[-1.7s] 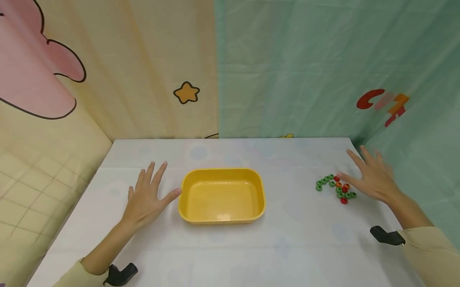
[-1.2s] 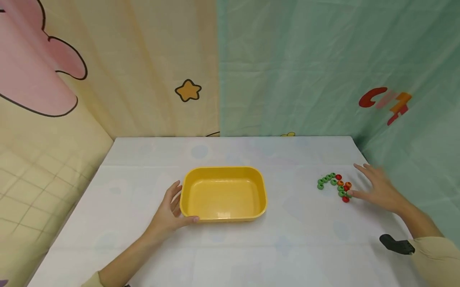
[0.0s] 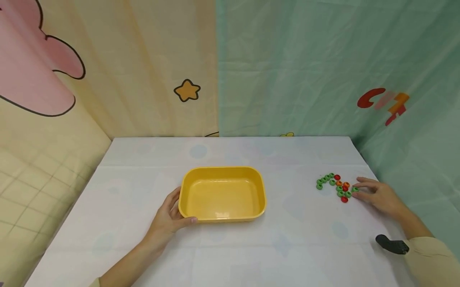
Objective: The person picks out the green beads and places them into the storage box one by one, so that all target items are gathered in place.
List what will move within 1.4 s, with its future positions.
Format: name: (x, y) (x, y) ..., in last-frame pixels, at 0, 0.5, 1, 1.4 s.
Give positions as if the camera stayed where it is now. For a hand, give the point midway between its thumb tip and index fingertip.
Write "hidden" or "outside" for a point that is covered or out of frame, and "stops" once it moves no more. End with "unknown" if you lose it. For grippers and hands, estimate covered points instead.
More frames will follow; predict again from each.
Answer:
green bead: (354, 189) (355, 178) (332, 167) (311, 165)
right hand: (353, 190) (351, 178) (330, 171) (308, 167)

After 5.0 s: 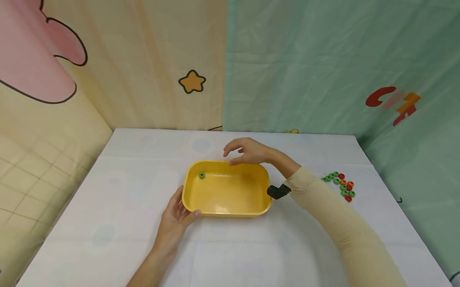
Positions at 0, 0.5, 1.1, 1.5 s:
right hand: (225, 161) (245, 160) (264, 158) (280, 158)

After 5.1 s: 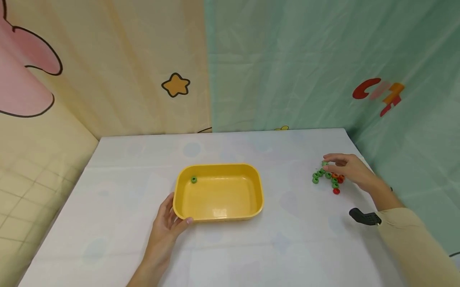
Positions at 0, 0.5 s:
green bead: (324, 163) (299, 157)
right hand: (323, 165) (298, 159)

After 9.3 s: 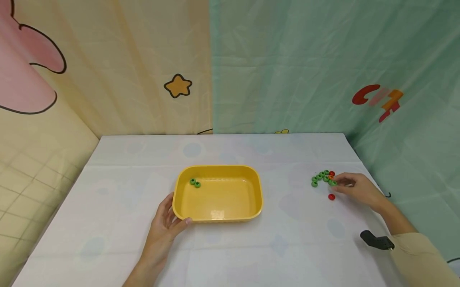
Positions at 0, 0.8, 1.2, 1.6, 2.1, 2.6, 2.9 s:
green bead: (333, 183) (316, 174) (307, 171) (297, 171) (286, 170) (273, 170) (264, 166)
right hand: (332, 186) (314, 178) (306, 175) (295, 175) (284, 174) (271, 173) (263, 169)

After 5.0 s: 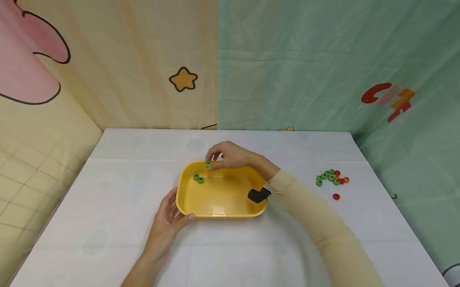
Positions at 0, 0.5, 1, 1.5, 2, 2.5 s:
green bead: (208, 165) (208, 178) stops
right hand: (205, 167) (210, 162) (221, 160) (232, 159) (243, 158) (255, 157)

